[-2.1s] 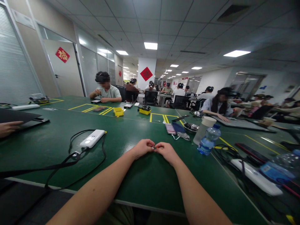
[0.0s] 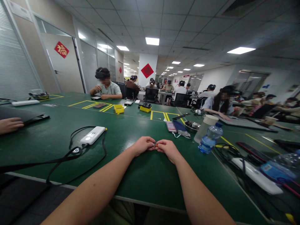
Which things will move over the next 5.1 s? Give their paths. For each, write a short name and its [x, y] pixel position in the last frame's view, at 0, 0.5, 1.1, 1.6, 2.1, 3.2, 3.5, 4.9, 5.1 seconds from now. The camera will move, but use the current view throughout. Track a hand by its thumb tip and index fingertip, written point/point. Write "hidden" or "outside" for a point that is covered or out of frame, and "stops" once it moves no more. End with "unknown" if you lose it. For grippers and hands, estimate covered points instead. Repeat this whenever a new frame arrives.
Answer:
right hand: [157, 146]/[156, 144] [157, 146]/[157, 144] [157, 146]/[157, 143] [158, 145]/[158, 143] [157, 145]/[158, 144] [157, 146]/[158, 144] [158, 144]/[157, 143] [160, 141]/[158, 143] [159, 145]/[158, 143]

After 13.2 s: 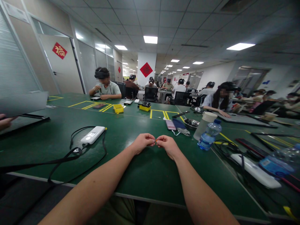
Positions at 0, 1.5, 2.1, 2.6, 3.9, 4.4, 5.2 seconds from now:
left hand: [155, 142]/[155, 140] [154, 139]/[154, 140] [157, 143]/[154, 145] [142, 141]/[141, 141] [156, 143]/[160, 136] [154, 149]/[158, 146] [152, 147]/[152, 146]
right hand: [157, 142]/[157, 140] [156, 141]/[157, 131] [159, 138]/[157, 136] [159, 140]/[156, 141] [162, 141]/[159, 140] [161, 148]/[158, 145] [158, 147]/[157, 147]

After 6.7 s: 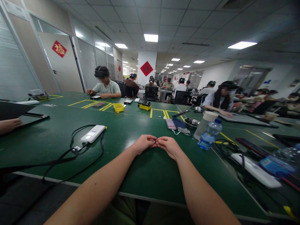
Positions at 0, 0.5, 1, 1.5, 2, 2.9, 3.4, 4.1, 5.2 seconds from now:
right hand: [158, 141]/[158, 140] [158, 143]/[158, 141] [158, 143]/[159, 141] [159, 141]/[158, 139] [158, 142]/[157, 140] [164, 133]/[159, 139] [158, 141]/[159, 139] [158, 143]/[159, 141] [158, 144]/[158, 142]

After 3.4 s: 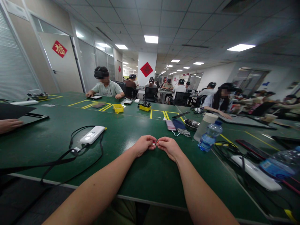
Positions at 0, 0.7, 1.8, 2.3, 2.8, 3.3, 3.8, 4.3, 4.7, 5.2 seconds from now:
right hand: [158, 142]/[159, 141] [158, 144]/[159, 142] [158, 145]/[158, 143] [161, 138]/[159, 141] [158, 146]/[158, 143] [164, 136]/[160, 139] [162, 137]/[159, 140] [159, 144]/[160, 141] [162, 137]/[160, 140] [159, 143]/[159, 141]

